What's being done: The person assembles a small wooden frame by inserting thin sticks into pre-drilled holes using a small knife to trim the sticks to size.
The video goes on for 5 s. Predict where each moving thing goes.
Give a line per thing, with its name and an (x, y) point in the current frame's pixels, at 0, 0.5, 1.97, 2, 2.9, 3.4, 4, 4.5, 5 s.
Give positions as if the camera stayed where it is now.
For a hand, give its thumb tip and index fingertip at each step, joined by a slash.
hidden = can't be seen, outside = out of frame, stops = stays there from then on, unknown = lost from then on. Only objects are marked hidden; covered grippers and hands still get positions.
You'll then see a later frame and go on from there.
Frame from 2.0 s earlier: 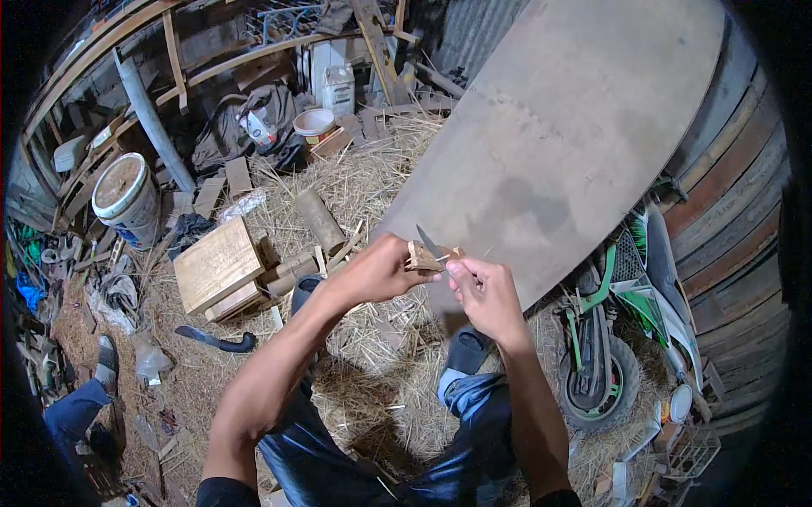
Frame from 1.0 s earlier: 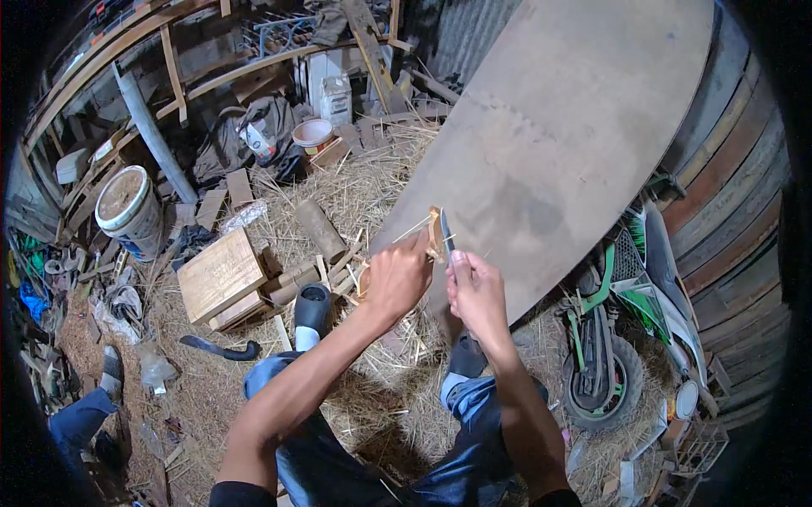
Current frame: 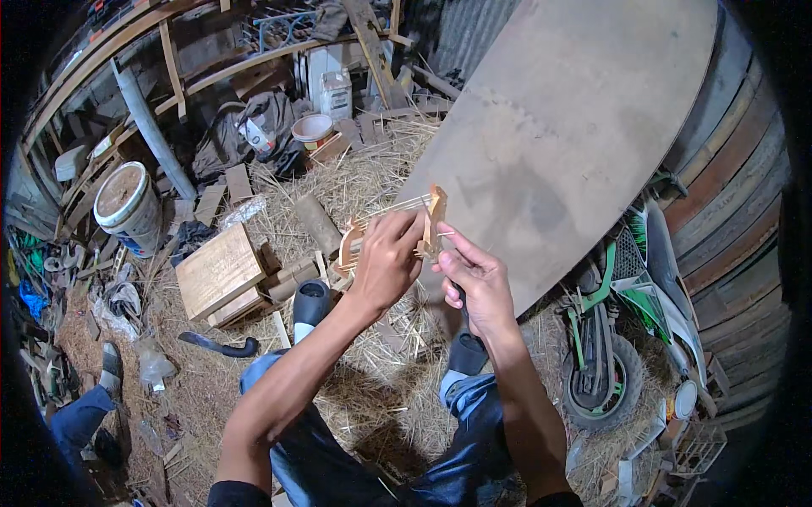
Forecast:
small knife: (448, 264) (501, 229) (454, 251) (451, 251) (461, 240) (451, 263) (352, 254) (270, 271) (274, 271)
small wooden frame with thin rods: (392, 229) (399, 242) (399, 250) (399, 251) (418, 214) (394, 221) (298, 214) (234, 256) (232, 263)
left hand: (413, 259)/(429, 212) (421, 259)/(433, 227) (389, 190)/(407, 205) (388, 189)/(407, 204) (436, 236)/(395, 186) (398, 198)/(376, 201) (291, 210)/(284, 201) (233, 274)/(227, 268) (239, 276)/(233, 277)
right hand: (443, 257)/(443, 225) (458, 234)/(459, 238) (442, 262)/(439, 261) (437, 265)/(433, 266) (446, 264)/(447, 252) (433, 270)/(439, 250) (334, 236)/(329, 256) (258, 275)/(264, 274) (276, 281)/(278, 274)

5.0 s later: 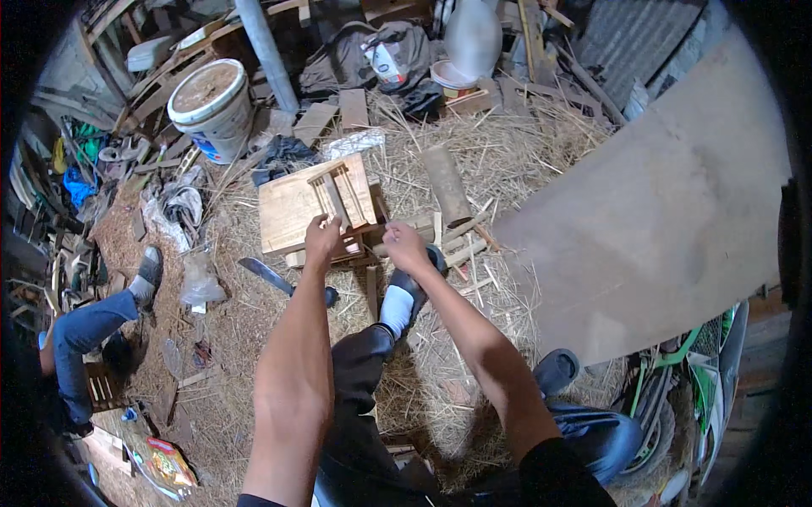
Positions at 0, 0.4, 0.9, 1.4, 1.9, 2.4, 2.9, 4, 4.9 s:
small knife: (388, 223) (522, 296) (491, 303) (555, 244) (705, 255) (641, 244) (638, 254) (601, 271) (634, 248)
thin bamboo stick: hidden hidden (473, 266) (544, 231) (690, 253) (648, 213) (636, 214) (644, 254) (643, 232)
left hand: (342, 217)/(332, 215) (449, 268)/(444, 262) (469, 287)/(460, 278) (521, 273)/(524, 273) (643, 302)/(647, 297) (616, 253)/(615, 246) (610, 261)/(614, 259) (615, 289)/(611, 304) (611, 275)/(610, 293)
right hand: (388, 236)/(390, 228) (510, 291)/(505, 294) (483, 304)/(481, 302) (547, 252)/(540, 244) (690, 261)/(682, 256) (637, 258)/(629, 251) (631, 264)/(630, 279) (626, 277)/(624, 278) (629, 260)/(619, 270)

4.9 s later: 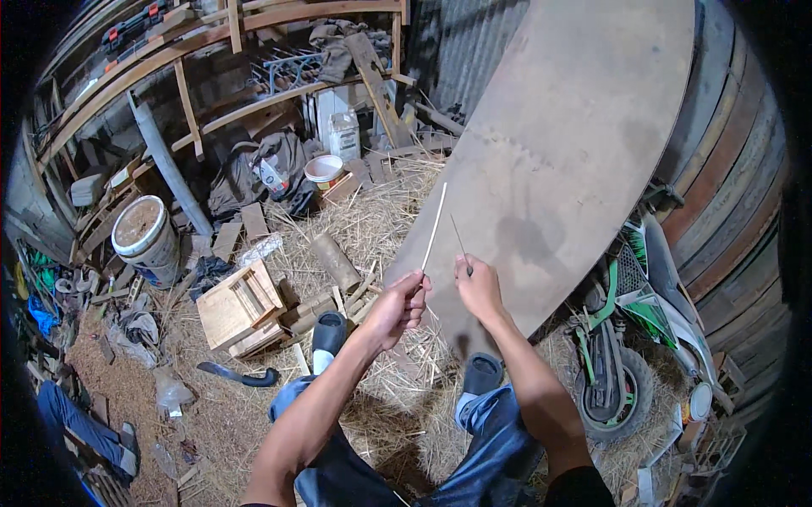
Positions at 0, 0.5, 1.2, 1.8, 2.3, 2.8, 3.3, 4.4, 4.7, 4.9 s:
small knife: (462, 248) (425, 282) (457, 250) (459, 247) (454, 259) (481, 231) (426, 278) (481, 233) (437, 272) (433, 275)
thin bamboo stick: (433, 236) (448, 247) (443, 255) (406, 247) (417, 275) (424, 256) (442, 250) (443, 238) (457, 242) (458, 244)
left hand: (420, 276)/(425, 288) (429, 286)/(429, 301) (433, 285)/(436, 296) (422, 266)/(425, 264) (413, 272)/(405, 263) (406, 281)/(404, 280) (432, 284)/(434, 295) (431, 272)/(441, 278) (439, 275)/(441, 292) (441, 278)/(440, 299)
right hand: (460, 259)/(460, 270) (439, 287)/(439, 282) (482, 260)/(484, 262) (452, 266)/(451, 277) (453, 276)/(452, 270) (475, 249)/(476, 243) (452, 274)/(454, 275) (470, 255)/(482, 262) (452, 280)/(458, 277) (458, 278)/(459, 274)

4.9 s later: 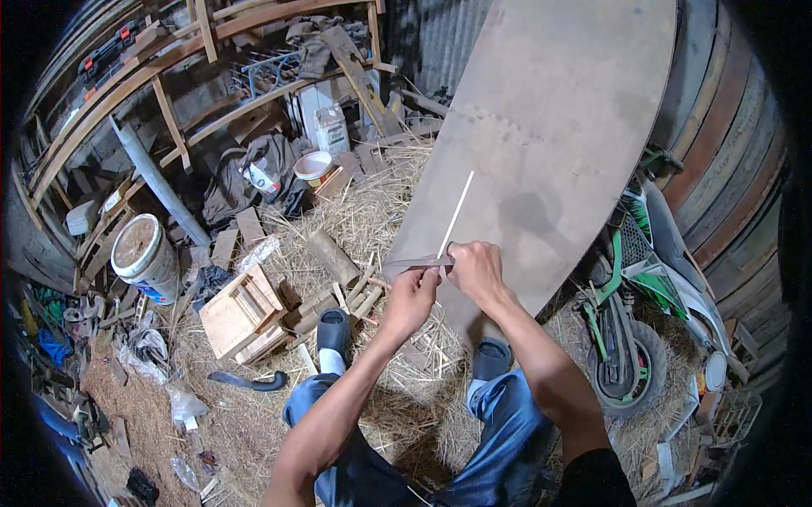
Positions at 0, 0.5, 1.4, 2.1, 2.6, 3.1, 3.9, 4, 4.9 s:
small knife: (429, 262) (443, 243) (423, 262) (525, 240) (444, 239) (427, 257) (426, 250) (415, 262) (472, 225)
thin bamboo stick: (450, 228) (446, 229) (437, 236) (446, 282) (445, 247) (445, 232) (437, 242) (430, 238) (428, 241)
left hand: (435, 265)/(437, 287) (442, 268)/(448, 268) (427, 272)/(432, 277) (430, 308)/(433, 314) (434, 279)/(435, 279) (432, 269)/(429, 267) (428, 276)/(436, 283) (422, 272)/(431, 279) (416, 271)/(421, 285)
right hand: (454, 264)/(456, 259) (480, 241)/(481, 243) (451, 263)/(454, 263) (532, 258)/(534, 255) (464, 252)/(465, 251) (457, 253)/(458, 255) (444, 263)/(450, 262) (434, 268)/(440, 268) (483, 245)/(484, 246)

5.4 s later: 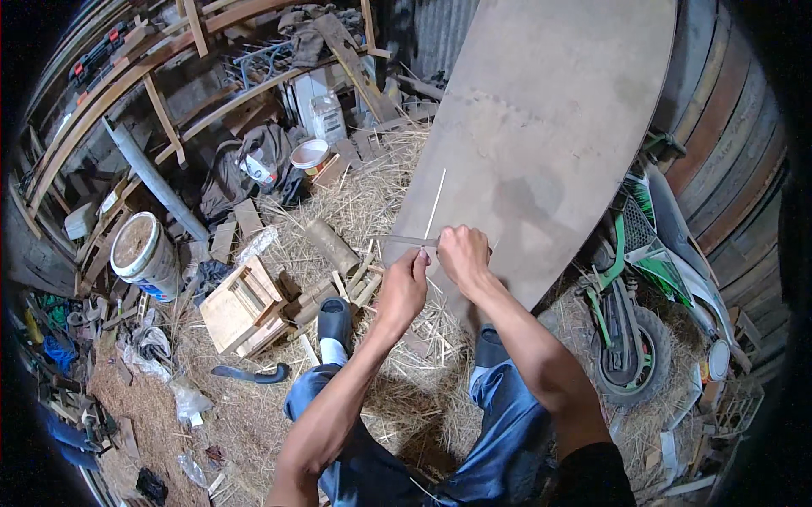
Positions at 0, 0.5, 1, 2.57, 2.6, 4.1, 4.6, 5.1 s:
small knife: (419, 241) (503, 214) (485, 202) (467, 218) (464, 220) (454, 295) (474, 349) (466, 372)
thin bamboo stick: (431, 219) (461, 264) (443, 225) (442, 268) (440, 270) (439, 337) (442, 412) (450, 411)
left hand: (423, 253)/(424, 260) (438, 291)/(438, 295) (427, 253)/(431, 253) (439, 302)/(428, 292) (439, 300)/(428, 293) (433, 366)/(434, 370) (435, 442)/(445, 431) (436, 452)/(445, 435)
right hand: (447, 242)/(450, 244) (511, 232)/(511, 231) (481, 225)/(487, 230) (465, 235)/(463, 247) (463, 237)/(462, 248) (444, 323)/(446, 335) (461, 385)/(461, 397) (453, 400)/(446, 397)

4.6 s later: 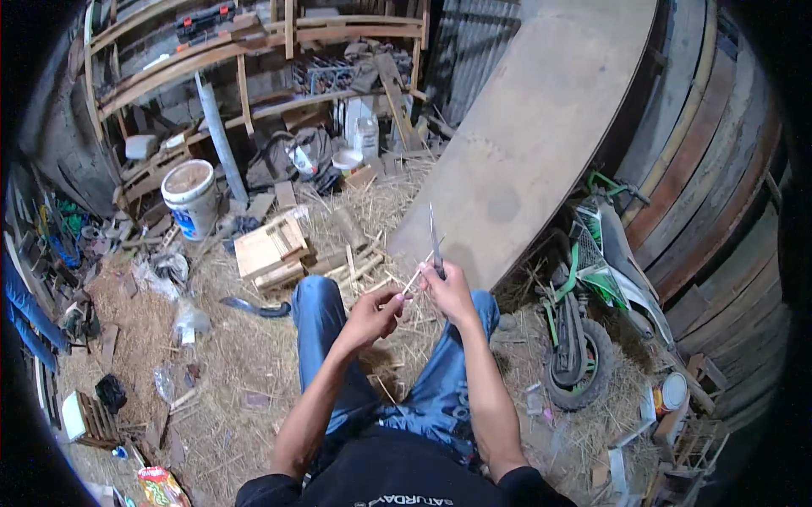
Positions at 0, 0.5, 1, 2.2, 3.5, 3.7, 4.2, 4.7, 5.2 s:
small knife: (435, 245) (430, 264) (414, 225) (408, 205) (403, 227) (400, 230) (424, 220) (438, 212) (463, 207)
thin bamboo stick: (411, 283) (416, 288) (402, 224) (378, 186) (422, 200) (417, 200) (419, 205) (416, 221) (427, 199)
left hand: (404, 298)/(411, 300) (402, 312)/(410, 309) (389, 249)/(398, 252) (388, 194)/(392, 194) (412, 226)/(412, 233) (410, 230)/(408, 236) (415, 234)/(413, 239) (422, 244)/(416, 251) (409, 225)/(414, 232)
right hand: (425, 265)/(424, 281) (419, 280)/(415, 285) (405, 231)/(407, 239) (400, 213)/(404, 215) (415, 230)/(418, 231) (417, 228)/(419, 230) (443, 220)/(444, 223) (453, 224)/(453, 226) (457, 218)/(459, 226)

